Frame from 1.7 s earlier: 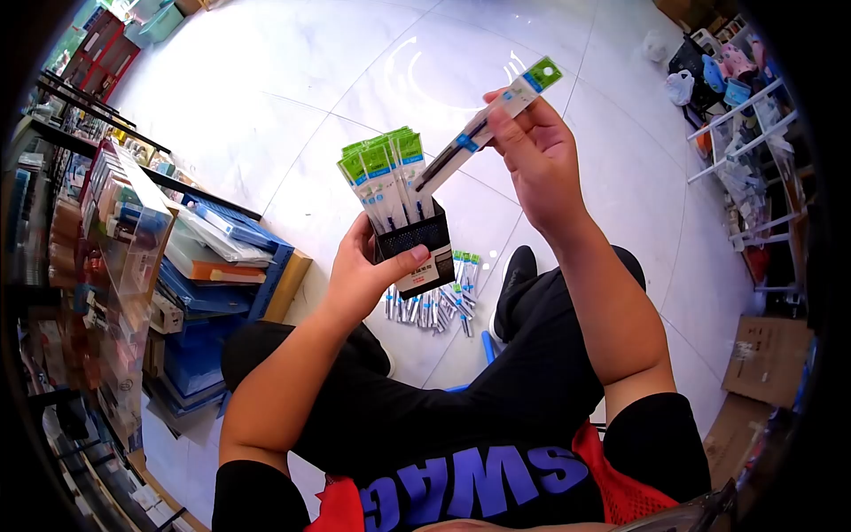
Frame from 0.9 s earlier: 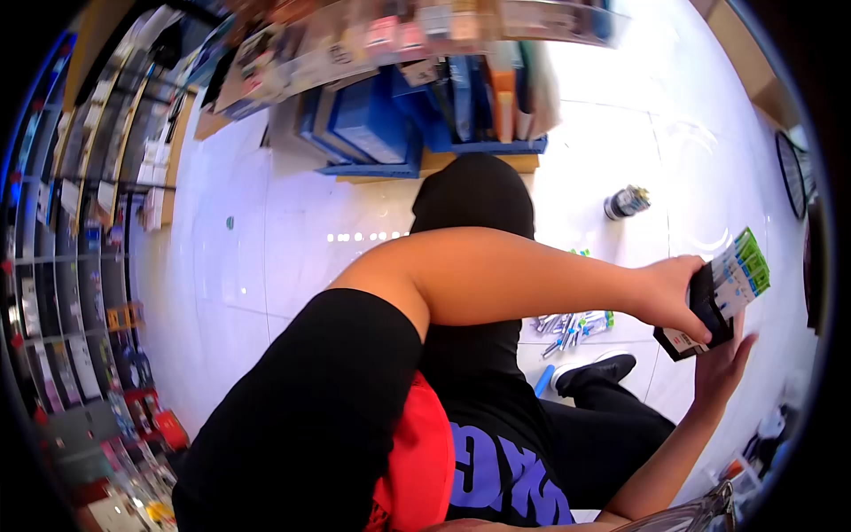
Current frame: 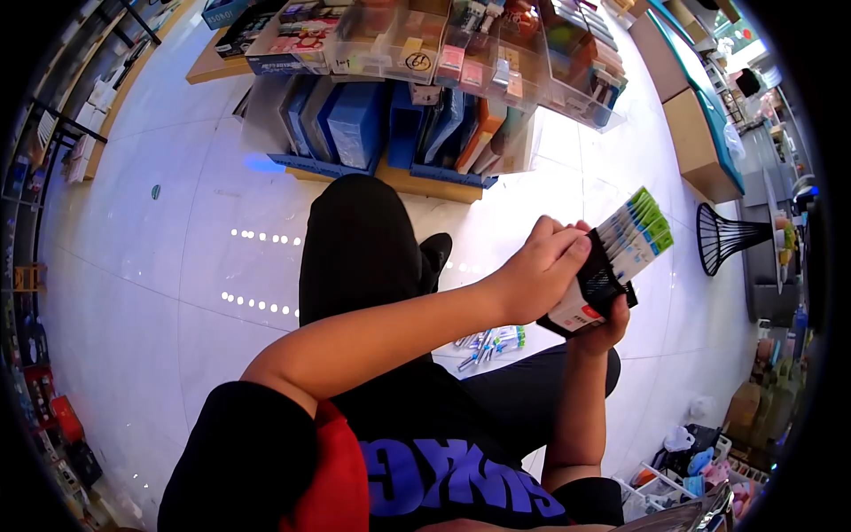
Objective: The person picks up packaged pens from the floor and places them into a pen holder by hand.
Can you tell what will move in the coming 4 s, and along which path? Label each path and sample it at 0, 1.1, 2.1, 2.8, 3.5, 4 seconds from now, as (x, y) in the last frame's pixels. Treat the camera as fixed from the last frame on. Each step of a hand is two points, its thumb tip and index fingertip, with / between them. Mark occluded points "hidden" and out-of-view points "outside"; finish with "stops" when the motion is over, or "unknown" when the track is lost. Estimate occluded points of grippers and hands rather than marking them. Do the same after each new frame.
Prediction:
black mesh pen holder: (589, 286) (556, 309) (460, 187) (498, 224) (630, 364) (672, 391)
thin pen refill: hidden hidden (222, 182) (217, 202) (163, 121) outside
left hand: (583, 247)/(584, 242) (244, 216)/(232, 208) (240, 195)/(228, 193) (234, 209)/(231, 212) (169, 132)/(170, 127) outside
right hand: (625, 299)/(590, 245) (548, 323)/(600, 170) (412, 179)/(511, 107) (467, 221)/(545, 128) (674, 424)/(695, 285) (697, 439)/(720, 346)

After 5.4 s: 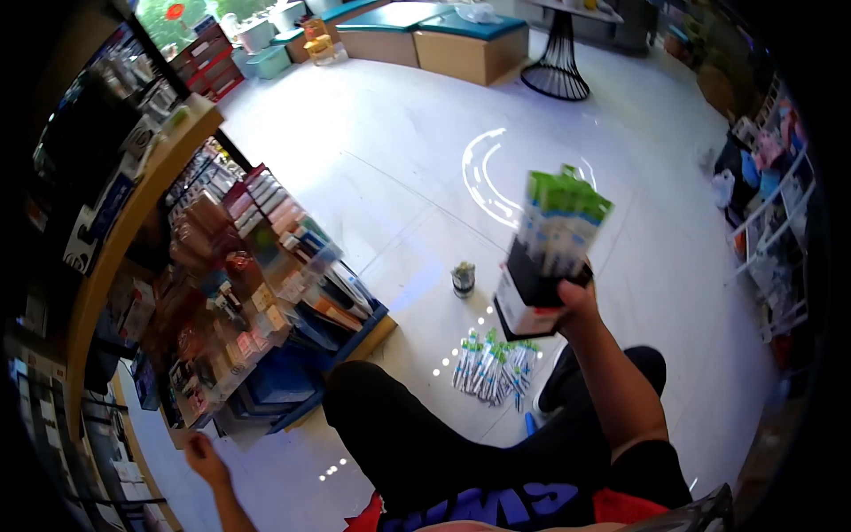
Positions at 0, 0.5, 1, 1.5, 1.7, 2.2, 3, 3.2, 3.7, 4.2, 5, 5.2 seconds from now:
black mesh pen holder: (535, 293) (535, 298) (502, 306) (484, 325) (495, 324) (493, 272) (509, 262) (513, 267) (494, 267) (507, 295) (501, 307) (487, 291)
green-topped packaged pen: hidden hidden (554, 233) (544, 249) (535, 248) (552, 210) (512, 208) (522, 212) hidden hidden hidden hidden
green-topped packaged pen: hidden hidden (543, 233) (536, 251) (527, 247) (513, 214) (543, 212) (548, 222) (559, 214) (557, 219) hidden hidden
left hand: (200, 435)/(200, 434) (543, 314)/(521, 268) (512, 315)/(487, 271) (489, 342)/(484, 291) (501, 337)/(501, 295) (500, 279)/(486, 255) (518, 271)/(505, 248) (521, 276)/(509, 250) (489, 267)/(506, 261) (517, 306)/(503, 282) (509, 312)/(495, 287) (494, 298)/(481, 280)
right hand: (561, 287)/(533, 238) (544, 280)/(531, 242) (550, 250)/(540, 244) (546, 249)/(537, 248) (531, 259)/(526, 256) (551, 216)/(550, 215) (516, 229)/(521, 213) (524, 226)/(545, 179) (575, 202)/(565, 199) (574, 203)/(564, 198) (510, 266)/(511, 229) (519, 247)/(527, 241)

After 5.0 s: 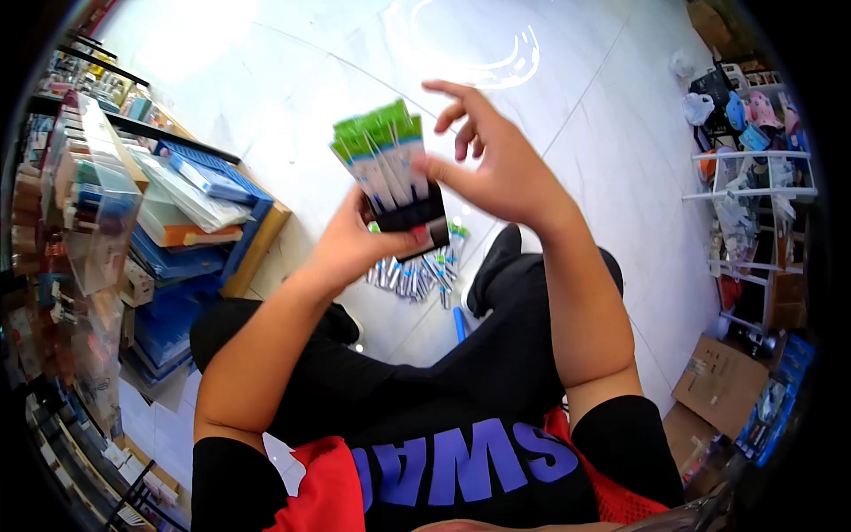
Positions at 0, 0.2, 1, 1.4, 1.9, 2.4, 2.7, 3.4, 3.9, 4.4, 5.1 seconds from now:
black mesh pen holder: (410, 222) (386, 194) (376, 194) (377, 192) (370, 196) (373, 192) (372, 188) (377, 240) (389, 271) (404, 291) (406, 295)
green-topped packaged pen: hidden hidden hidden hidden hidden (439, 244) (443, 227) (390, 136) hidden hidden hidden
green-topped packaged pen: hidden hidden hidden hidden hidden hidden (450, 211) (445, 116) (474, 186) (405, 236) hidden
left hand: (422, 237)/(400, 184) (397, 210)/(378, 174) (386, 203)/(368, 179) (386, 204)/(367, 179) (381, 210)/(358, 180) (380, 204)/(359, 177) (380, 202)/(358, 170) (383, 262)/(364, 200) (398, 290)/(375, 227) (414, 311)/(394, 245) (414, 315)/(398, 248)
right hand: (422, 166)/(428, 94) (444, 115)/(458, 106) (435, 267)/(442, 264) (430, 258)/(434, 259) (435, 250)/(444, 250) (431, 251)/(439, 252) (435, 221)/(440, 218) (385, 166)/(395, 156) (483, 177)/(453, 181) (416, 250)/(444, 162) (399, 262)/(436, 153)

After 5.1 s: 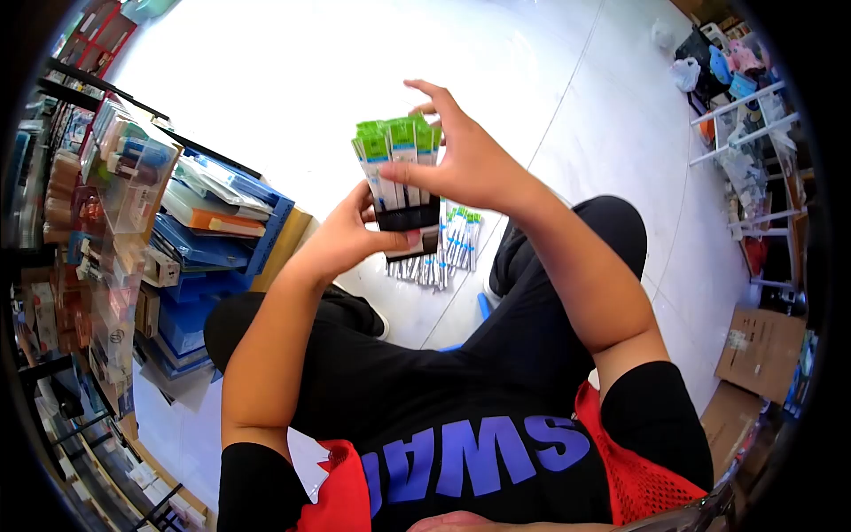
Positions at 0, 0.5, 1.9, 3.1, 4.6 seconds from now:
black mesh pen holder: (408, 227) (398, 212) (362, 157) (403, 255) (431, 254)
green-topped packaged pen: hidden hidden (441, 216) hidden (461, 168)
left hand: (416, 240)/(398, 190) (408, 224)/(383, 182) (367, 163)/(350, 143) (399, 268)/(405, 195) (428, 279)/(423, 217)
right hand: (390, 171)/(410, 88) (409, 128)/(419, 80) (427, 232)/(438, 225) (403, 150)/(396, 132) (462, 157)/(457, 156)

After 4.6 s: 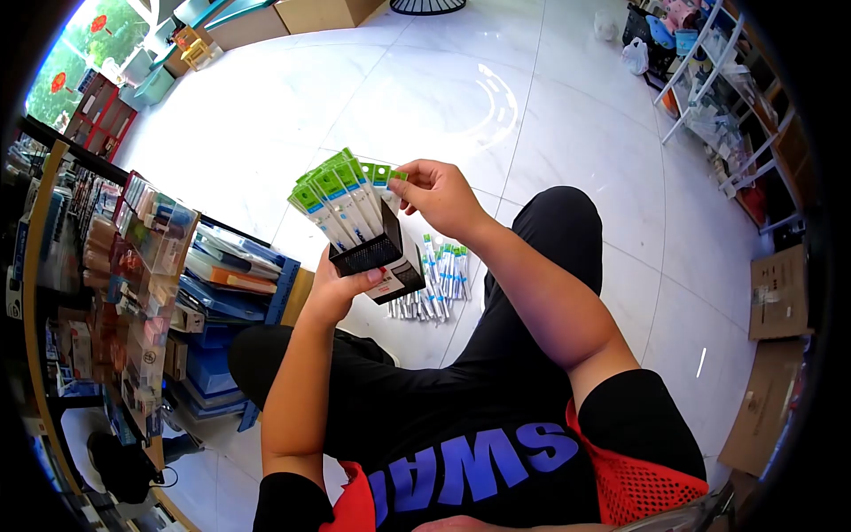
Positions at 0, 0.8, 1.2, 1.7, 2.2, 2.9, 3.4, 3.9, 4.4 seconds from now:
black mesh pen holder: (380, 259) (378, 258) (391, 264) (392, 274) (386, 266) (389, 269) stops
green-topped packaged pen: (394, 193) (445, 135) (396, 191) hidden hidden hidden hidden hidden hidden
green-topped packaged pen: hidden hidden hidden (397, 198) (451, 140) hidden hidden hidden hidden
green-topped packaged pen: hidden hidden hidden hidden hidden hidden (420, 159) (383, 196) hidden
left hand: (376, 275)/(373, 235) (383, 260)/(365, 227) (399, 268)/(381, 236) (392, 278)/(385, 241) (391, 269)/(375, 236) (389, 277)/(380, 240) (391, 279)/(383, 241) (403, 268)/(383, 242) (394, 275)/(387, 241)
right hand: (390, 184)/(391, 185) (470, 114)/(466, 119) (399, 191)/(405, 172) (394, 218)/(385, 222) (471, 116)/(456, 116) (398, 208)/(387, 217) (434, 146)/(431, 150) (395, 192)/(394, 191) (398, 199)/(388, 202)

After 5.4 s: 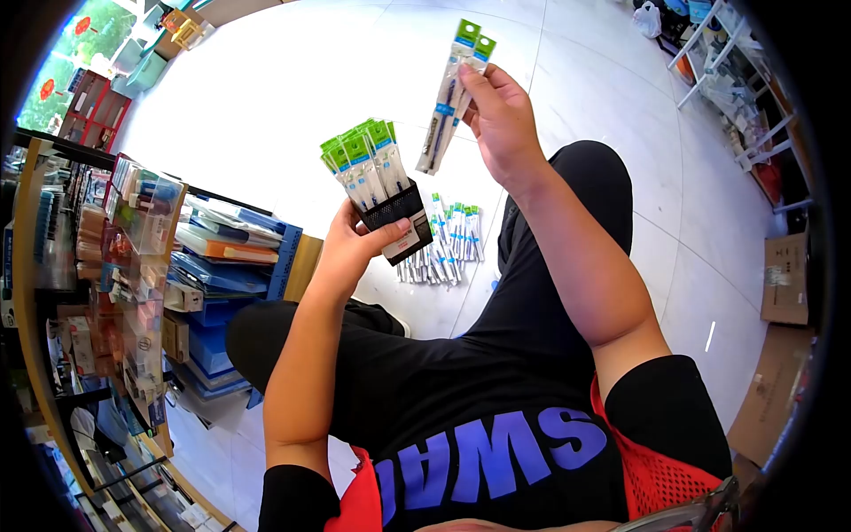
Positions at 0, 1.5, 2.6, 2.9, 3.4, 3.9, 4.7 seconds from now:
black mesh pen holder: (396, 223) (405, 232) (390, 223) (386, 215) (405, 193) (408, 183) (427, 126)
pair of green-topped packaged pens: (452, 98) (390, 161) hidden hidden hidden hidden hidden
left hand: (405, 224)/(382, 199) (410, 231)/(390, 198) (408, 237)/(370, 181) (409, 235)/(365, 175) (407, 222)/(349, 157) (399, 213)/(361, 162) (406, 162)/(392, 122)
right hand: (465, 68)/(453, 68) (384, 187)/(394, 111) (378, 243)/(376, 162) (375, 245)/(364, 182) (382, 194)/(387, 149) (387, 172)/(396, 136) (413, 125)/(433, 105)

